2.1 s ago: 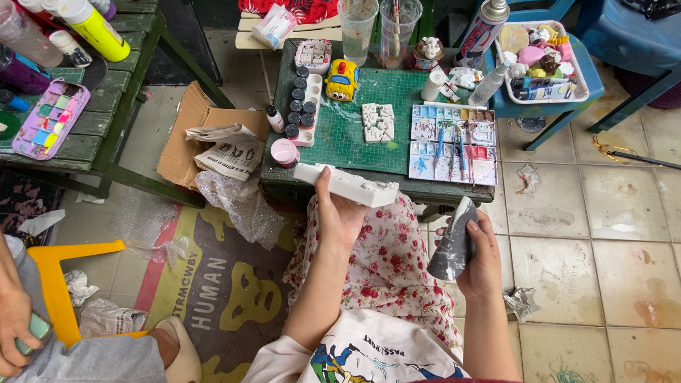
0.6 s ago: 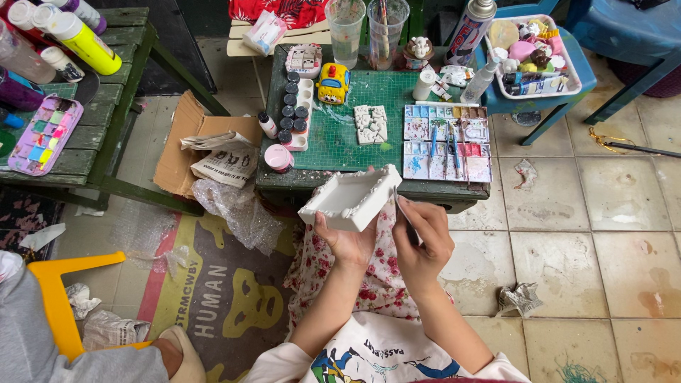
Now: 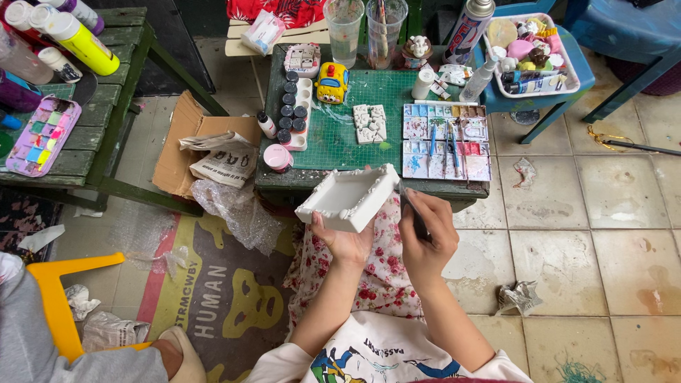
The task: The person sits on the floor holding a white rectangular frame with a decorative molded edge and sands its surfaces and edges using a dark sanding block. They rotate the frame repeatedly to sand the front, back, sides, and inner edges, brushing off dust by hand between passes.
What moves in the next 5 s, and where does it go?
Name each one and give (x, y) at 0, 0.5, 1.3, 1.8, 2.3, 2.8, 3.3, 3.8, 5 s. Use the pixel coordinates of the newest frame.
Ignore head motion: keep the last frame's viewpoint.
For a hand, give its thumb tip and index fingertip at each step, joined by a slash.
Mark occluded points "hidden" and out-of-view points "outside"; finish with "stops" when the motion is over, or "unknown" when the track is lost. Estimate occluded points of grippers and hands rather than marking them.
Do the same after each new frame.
round dark sandpaper disc with gray backing: (415, 217) (366, 255) (372, 241) (389, 232) (416, 212) (365, 252) (400, 221) (411, 208) (403, 242)
right hand: (406, 210)/(409, 192) (368, 256)/(366, 240) (371, 246)/(372, 228) (382, 229)/(382, 209) (407, 204)/(412, 188) (363, 254)/(361, 238) (392, 215)/(393, 196) (405, 203)/(406, 183) (391, 235)/(391, 219)

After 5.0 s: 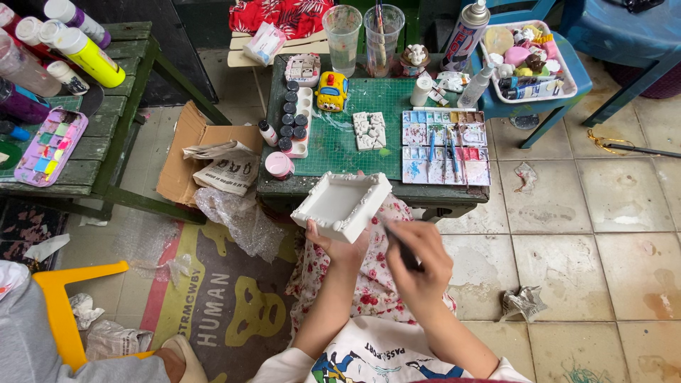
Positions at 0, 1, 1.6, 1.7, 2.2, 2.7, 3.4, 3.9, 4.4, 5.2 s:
white rectangular frame with molded edge: (340, 205) (332, 205) (344, 207) (346, 207) (342, 210) (339, 207) (341, 205) (351, 210) (360, 207) (362, 208)
round dark sandpaper disc with gray backing: (401, 246) (372, 274) stops
left hand: (305, 224)/(335, 179) (292, 220)/(331, 176) (305, 219)/(343, 184) (304, 218)/(343, 183) (302, 216)/(346, 184) (295, 207)/(343, 168) (299, 221)/(343, 173) (334, 248)/(349, 171) (354, 258)/(355, 184) (357, 222)/(344, 180)
right hand: (391, 241)/(390, 224) (380, 251)/(392, 216) (358, 258)/(375, 223) (353, 264)/(363, 224) (374, 243)/(380, 202) (387, 262)/(386, 221) (396, 257)/(407, 215) (370, 261)/(378, 236) (378, 271)/(382, 262) (367, 265)/(401, 194)

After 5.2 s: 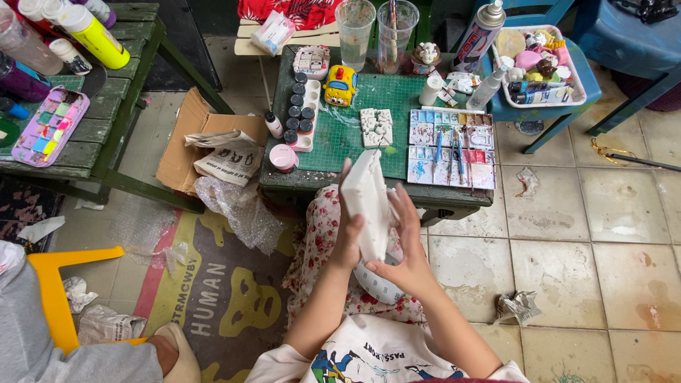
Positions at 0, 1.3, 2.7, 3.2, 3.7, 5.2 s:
white rectangular frame with molded edge: (366, 205) (383, 206) (391, 207) (390, 198) (385, 200) (404, 207)
round dark sandpaper disc with gray backing: (379, 279) (379, 279) (379, 279) (379, 279) (379, 266) (454, 222)
left hand: (360, 220)/(348, 176) (348, 171)/(362, 170) (381, 218)/(380, 195) (380, 202)/(385, 184) (372, 200)/(382, 182) (397, 216)/(403, 196)
right hand: (368, 263)/(406, 194) (427, 209)/(383, 201) (409, 197)/(404, 184) (391, 243)/(406, 216) (375, 279)/(373, 247) (442, 226)/(437, 205)

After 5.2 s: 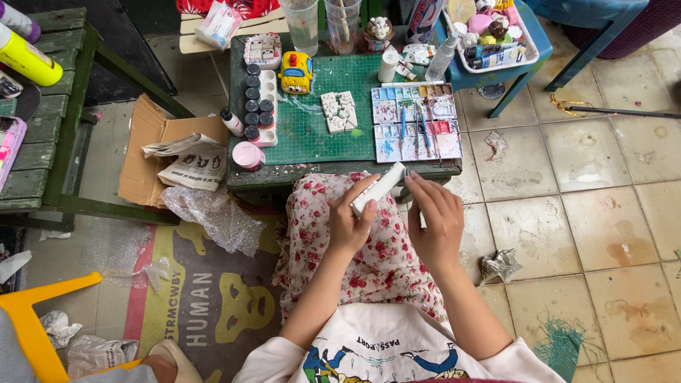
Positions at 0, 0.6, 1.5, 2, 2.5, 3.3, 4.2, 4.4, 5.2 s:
round dark sandpaper disc with gray backing: (415, 197) (383, 220) (399, 207) (400, 183) (384, 199) (398, 189) (383, 205) stops
left hand: (371, 198)/(376, 177) (359, 194)/(371, 173) (348, 194)/(370, 173) (345, 194)/(366, 172) (347, 194)/(368, 174) (349, 198)/(369, 176) (356, 197)/(372, 176) (357, 197)/(374, 177) (351, 198)/(371, 176)
right hand: (416, 201)/(408, 181) (393, 228)/(382, 209) (395, 220)/(386, 195) (407, 197)/(397, 175) (401, 205)/(386, 186) (411, 201)/(394, 182) (406, 213)/(386, 194) (402, 214)/(382, 194) (396, 222)/(377, 204)

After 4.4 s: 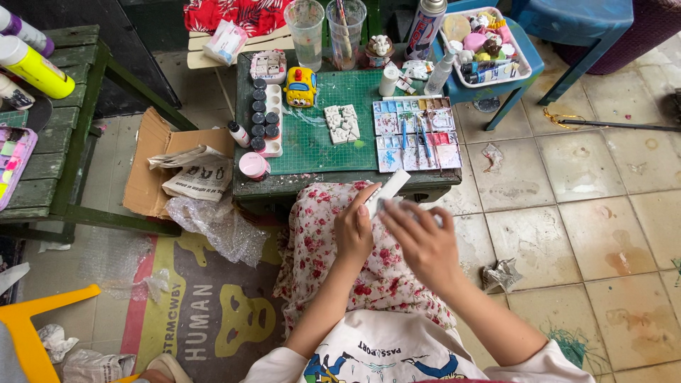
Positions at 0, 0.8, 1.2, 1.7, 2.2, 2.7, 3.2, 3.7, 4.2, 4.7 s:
white rectangular frame with molded edge: (385, 195) (382, 195) (379, 195) (377, 197) (378, 195) (357, 192) (347, 189) (356, 189) (356, 191) (354, 204)
round dark sandpaper disc with gray backing: (387, 212) (384, 213) (390, 203) (411, 184) (419, 188) (377, 271) stops
left hand: (360, 206)/(377, 187) (354, 206)/(374, 186) (350, 206)/(370, 186) (349, 207)/(369, 189) (353, 202)/(365, 185) (324, 179)/(343, 175) (387, 214)/(382, 180) (343, 206)/(336, 173) (367, 228)/(359, 196) (366, 218)/(330, 187)
right hand: (405, 222)/(385, 203) (399, 230)/(381, 212) (406, 214)/(389, 197) (423, 202)/(411, 180) (418, 210)/(405, 191) (369, 234)/(394, 189) (355, 207)/(356, 186) (371, 209)/(376, 190) (367, 209)/(373, 193) (363, 215)/(363, 198)

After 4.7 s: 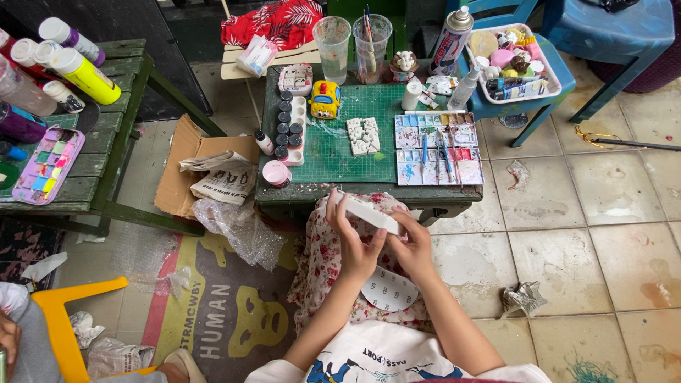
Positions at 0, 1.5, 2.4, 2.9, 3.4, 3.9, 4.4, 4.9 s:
white rectangular frame with molded edge: (371, 215) (393, 217) (374, 227) (347, 220) (364, 213) (374, 209) stops
round dark sandpaper disc with gray backing: (388, 285) (388, 285) (388, 288) (407, 273) (419, 251) (470, 235) (410, 200) (412, 196)
left hand: (383, 230)/(348, 197) (373, 206)/(380, 188) (390, 235)/(367, 200) (321, 219)/(325, 204) (350, 207)/(339, 193) (364, 209)/(342, 184) stops
right hand: (379, 226)/(381, 210) (407, 222)/(410, 194) (382, 275)/(383, 243) (413, 259)/(408, 244) (404, 268)/(432, 228) (461, 237)/(477, 217) (415, 214)/(407, 195) (413, 209)/(406, 190)

